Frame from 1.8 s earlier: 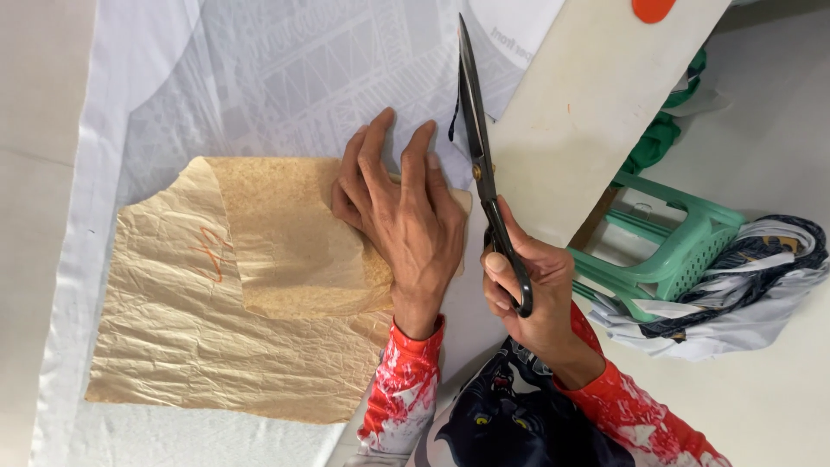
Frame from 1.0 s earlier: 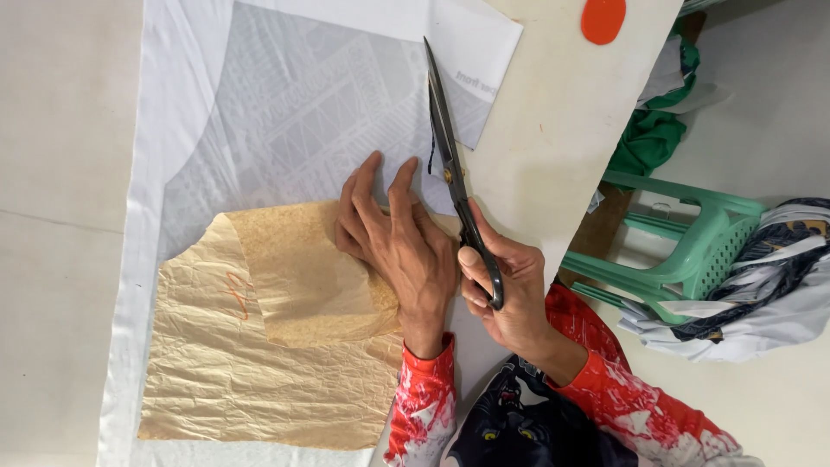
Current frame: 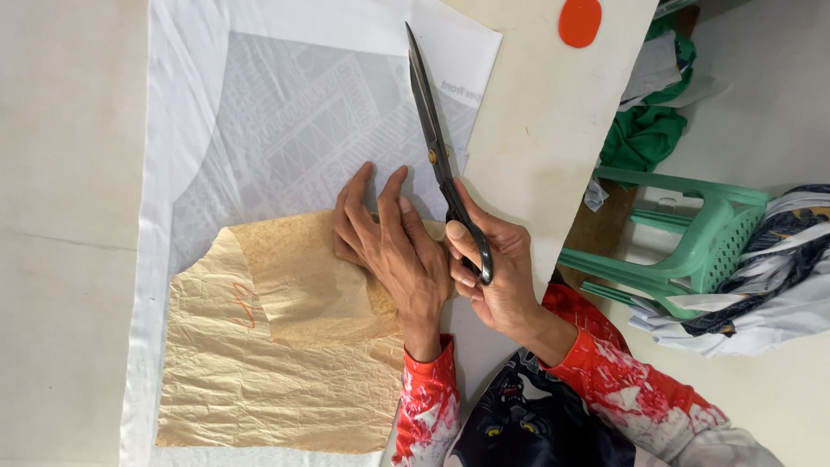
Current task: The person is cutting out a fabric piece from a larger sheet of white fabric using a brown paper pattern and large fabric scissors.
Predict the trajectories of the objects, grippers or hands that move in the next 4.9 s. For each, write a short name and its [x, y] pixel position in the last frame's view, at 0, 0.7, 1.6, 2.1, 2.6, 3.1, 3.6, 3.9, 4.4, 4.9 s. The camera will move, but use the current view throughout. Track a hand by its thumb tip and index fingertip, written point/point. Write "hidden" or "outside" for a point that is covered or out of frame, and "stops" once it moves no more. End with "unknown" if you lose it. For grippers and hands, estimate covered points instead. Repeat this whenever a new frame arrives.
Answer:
large black fabric scissors: [437, 157] [438, 138] [456, 63] outside outside outside outside outside outside outside
brown paper pattern: [292, 332] [292, 332] [292, 332] [292, 332] [292, 332] [298, 321] [311, 328] [322, 276] [320, 279] [321, 285]
small white fabric offcut: hidden hidden [490, 60] [486, 46] [616, 305] hidden hidden hidden hidden hidden
left hand: [395, 197]/[406, 169] [403, 200]/[413, 172] [421, 203]/[422, 184] [543, 135]/[511, 106] [531, 291]/[526, 302] [381, 314]/[384, 342] [389, 171]/[368, 181] [378, 141]/[346, 143] [408, 68]/[342, 69] [381, 80]/[331, 77]
right hand: [451, 230]/[453, 185] [446, 207]/[452, 166] [467, 128]/[475, 83] [644, 91]/[662, 15] outside outside outside outside outside outside

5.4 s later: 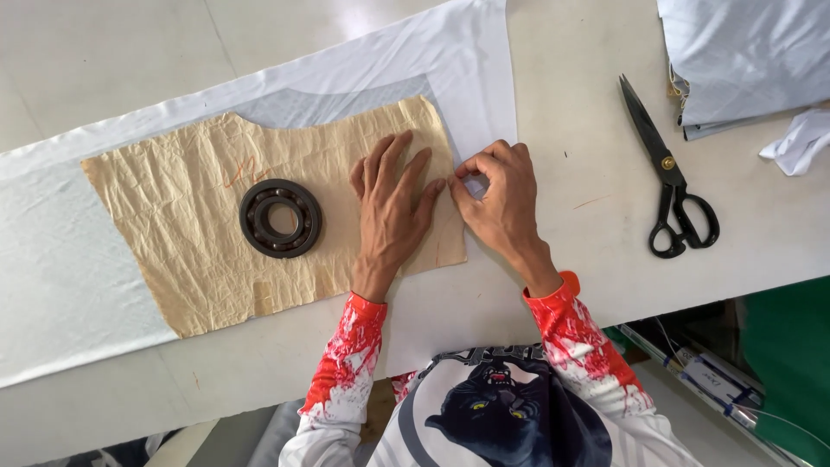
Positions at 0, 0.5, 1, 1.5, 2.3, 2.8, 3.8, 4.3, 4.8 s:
large black fabric scissors: [667, 166] [667, 166] [667, 166] [667, 166] [667, 166] [597, 254] [514, 259] [516, 254] [514, 248]
large white fabric sheet: [266, 195] [271, 195] [277, 192] [281, 189] stops
left hand: [441, 180]/[430, 154] [450, 187]/[428, 153] [463, 187]/[434, 146] [466, 186]/[435, 143] [459, 187]/[431, 145] [458, 191]/[432, 147] [459, 186]/[431, 145] stops
right hand: [449, 182]/[460, 179] [455, 192]/[471, 192] [469, 186]/[477, 188] [486, 190]/[484, 190] [664, 246]/[688, 207] [621, 327]/[618, 266] [525, 327]/[531, 275] [521, 321]/[531, 269] [517, 313]/[527, 263]

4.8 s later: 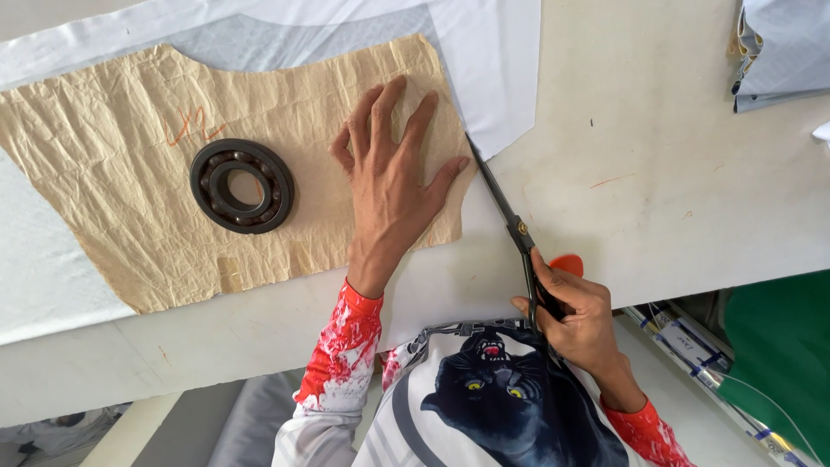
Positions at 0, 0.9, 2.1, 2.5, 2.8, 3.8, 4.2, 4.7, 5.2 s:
large black fabric scissors: [519, 230] [510, 202] [499, 175] [498, 166] [497, 160] [493, 149] stops
left hand: [467, 155]/[434, 101] [469, 152]/[437, 99] [471, 157]/[434, 73] [472, 157]/[432, 69] [471, 157]/[432, 67] [475, 164]/[427, 38] [474, 160]/[414, 26] [474, 158]/[427, 41] [473, 160]/[425, 40]
right hand: [515, 301]/[532, 250] [503, 275]/[523, 223] [489, 259]/[509, 200] [489, 251]/[507, 192] [493, 248]/[510, 191] [493, 240]/[508, 182] [485, 236]/[504, 174] [494, 239]/[508, 180] [493, 241]/[507, 181]

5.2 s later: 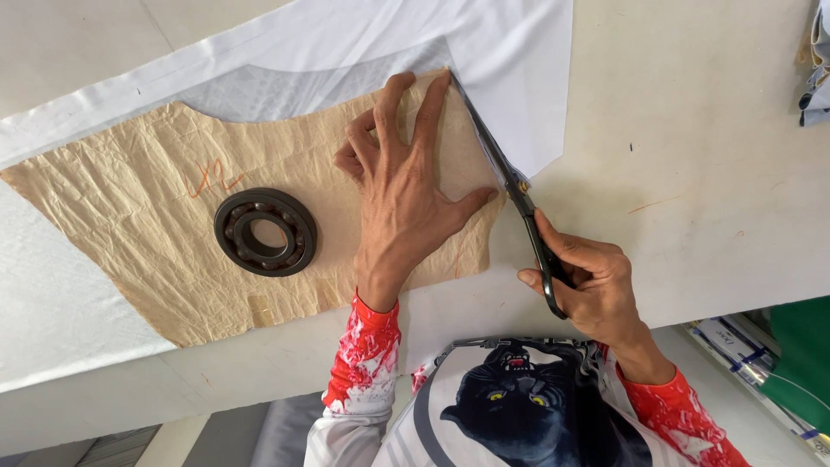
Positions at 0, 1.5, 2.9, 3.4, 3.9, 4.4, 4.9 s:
large black fabric scissors: [519, 189] [516, 175] [684, 211] [677, 160] [606, 72] [592, 2] outside
large white fabric sheet: [270, 188] [270, 188] [205, 223] [210, 250] stops
left hand: [499, 199]/[444, 82] [493, 202]/[437, 84] [540, 176]/[517, 106] [474, 165]/[453, 156] [452, 161]/[413, 121] [444, 153]/[408, 120] [441, 152]/[405, 119]
right hand: [522, 276]/[536, 213] [524, 263]/[536, 198] [703, 288]/[704, 222] [758, 216]/[719, 163] [729, 120]/[654, 66] [725, 13]/outside [735, 9]/outside

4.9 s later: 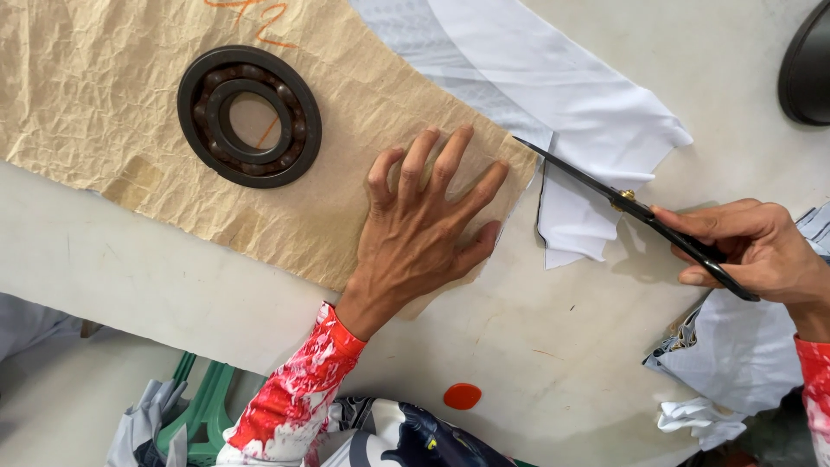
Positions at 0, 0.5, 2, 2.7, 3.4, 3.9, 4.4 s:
large black fabric scissors: [624, 201] [614, 198] [574, 169] [543, 160] [521, 158] [505, 155] [489, 158]
left hand: [491, 216]/[497, 170] [490, 218]/[498, 171] [478, 215]/[477, 174] [479, 219]/[466, 168] [469, 225]/[457, 181] [326, 71]/[300, 27] [322, 53]/[305, 11]
right hand: [683, 284]/[663, 211] [671, 282]/[653, 209] [626, 254]/[610, 182] [591, 252]/[580, 174] [554, 248]/[549, 171] [524, 260]/[533, 173] [498, 253]/[508, 177]

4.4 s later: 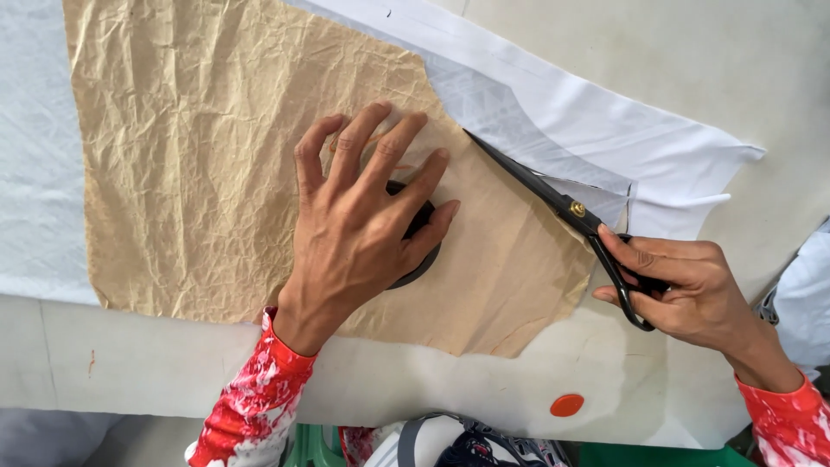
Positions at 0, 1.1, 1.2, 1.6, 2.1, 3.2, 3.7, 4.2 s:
large black fabric scissors: [576, 211] [546, 203] [544, 205] [527, 210] [512, 207] [494, 209] [484, 199] [470, 183]
left hand: [454, 188]/[438, 159] [453, 179]/[438, 151] [452, 179]/[437, 152] [453, 180]/[438, 153] [461, 197]/[436, 149] [434, 169]/[419, 129] stops
right hand: [601, 295]/[603, 231] [563, 278]/[572, 223] [563, 277]/[568, 226] [526, 287]/[548, 231] [505, 287]/[529, 234] [483, 289]/[509, 239] [479, 277]/[493, 230] [453, 271]/[480, 215]

